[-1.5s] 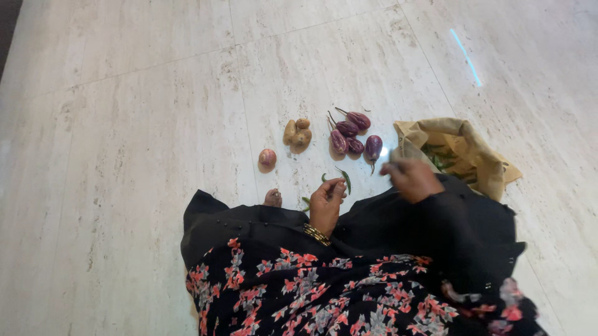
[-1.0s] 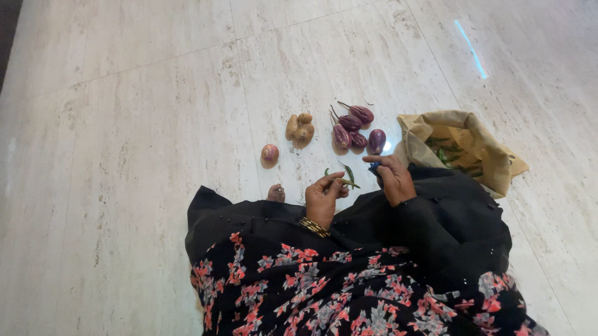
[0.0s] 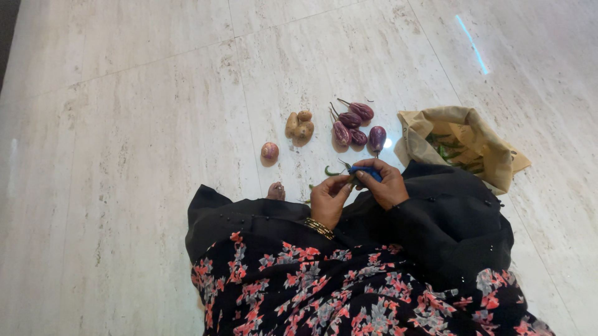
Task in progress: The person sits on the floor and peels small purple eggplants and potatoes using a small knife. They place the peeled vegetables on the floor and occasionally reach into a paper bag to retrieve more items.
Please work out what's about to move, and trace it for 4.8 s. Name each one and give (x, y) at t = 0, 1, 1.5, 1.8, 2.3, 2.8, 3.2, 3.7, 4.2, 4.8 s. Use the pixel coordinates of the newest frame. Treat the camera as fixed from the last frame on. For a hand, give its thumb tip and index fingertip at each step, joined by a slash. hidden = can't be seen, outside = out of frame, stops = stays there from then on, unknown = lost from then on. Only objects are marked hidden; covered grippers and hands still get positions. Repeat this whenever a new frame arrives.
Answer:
small blue knife: (363, 172) (370, 174) (355, 180) stops
green chili: (351, 184) (350, 180) (339, 179) (338, 177) (339, 175) (337, 176) (338, 180) (338, 180) (338, 179) (334, 176)
left hand: (350, 186)/(348, 179) (347, 184)/(351, 178) (335, 177)/(335, 174) (340, 178)/(340, 176) (334, 175)/(335, 169) (333, 175)/(334, 168) (340, 178)/(340, 173) (338, 177)/(339, 176) (339, 178)/(339, 174) (325, 173)/(326, 173)
right hand: (359, 172)/(356, 166) (362, 174)/(357, 166) (350, 186)/(345, 172) (348, 184)/(346, 172) (349, 184)/(348, 175) stops

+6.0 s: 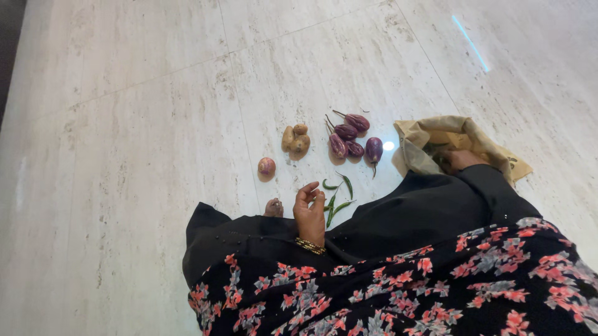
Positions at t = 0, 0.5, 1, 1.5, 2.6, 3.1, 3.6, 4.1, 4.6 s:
small blue knife: hidden (446, 138) (367, 182) (354, 189) (354, 189) (399, 164) (412, 157) hidden hidden
green chili: hidden (430, 153) (346, 200) (337, 189) (338, 192) (348, 206) (331, 184) hidden hidden
left hand: (322, 192)/(316, 184) (327, 189)/(326, 185) (336, 191)/(339, 191) (329, 187)/(332, 187) (336, 189)/(338, 187) (341, 194)/(341, 200) (326, 176)/(327, 179) (354, 197)/(352, 194) (357, 187)/(358, 184)
right hand: (439, 163)/(436, 154) (429, 141)/(430, 128) (352, 186)/(354, 177) (348, 195)/(347, 188) (346, 194)/(345, 188) (387, 165)/(389, 160) (405, 159)/(405, 153) (460, 171)/(452, 163) (442, 155)/(440, 149)

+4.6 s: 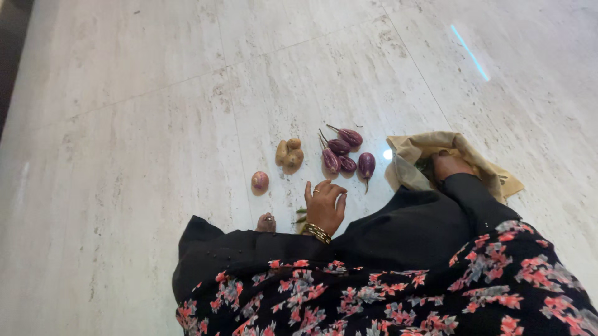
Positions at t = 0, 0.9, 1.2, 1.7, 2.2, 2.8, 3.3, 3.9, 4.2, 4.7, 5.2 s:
small blue knife: hidden (351, 205) (363, 187) (340, 199) (354, 196) (348, 201) (353, 193) (348, 199) (342, 202) (344, 202) (365, 186)
green chili: hidden (331, 204) (333, 200) (331, 204) (330, 199) (328, 198) (332, 199) (325, 196) (323, 199) (325, 202) (314, 194)
left hand: (345, 195)/(346, 192) (324, 196)/(329, 191) (321, 198)/(326, 191) (325, 200)/(324, 196) (323, 199)/(324, 195) (315, 197)/(319, 194) (321, 197)/(322, 195) (317, 196)/(318, 193) (321, 197)/(322, 196) (318, 195)/(320, 198) (305, 187)/(306, 189)
right hand: (433, 162)/(432, 157) (338, 207)/(336, 202) (365, 191)/(353, 178) (334, 204)/(329, 195) (345, 196)/(344, 193) (344, 203)/(338, 198) (346, 196)/(341, 190) (337, 202)/(335, 196) (333, 207)/(332, 198) (333, 208)/(333, 199) (354, 188)/(355, 182)

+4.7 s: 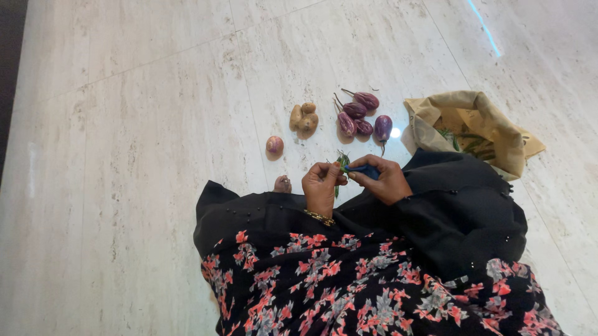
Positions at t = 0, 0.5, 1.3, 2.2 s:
small blue knife: (363, 170) (384, 154) hidden (473, 108)
green chili: (342, 171) (328, 165) hidden hidden
left hand: (336, 164)/(337, 167) (320, 158)/(321, 160) (334, 182)/(318, 156) (359, 197)/(357, 185)
right hand: (352, 176)/(351, 168) (374, 156)/(374, 150) (473, 153)/(471, 141) (459, 109)/(468, 105)

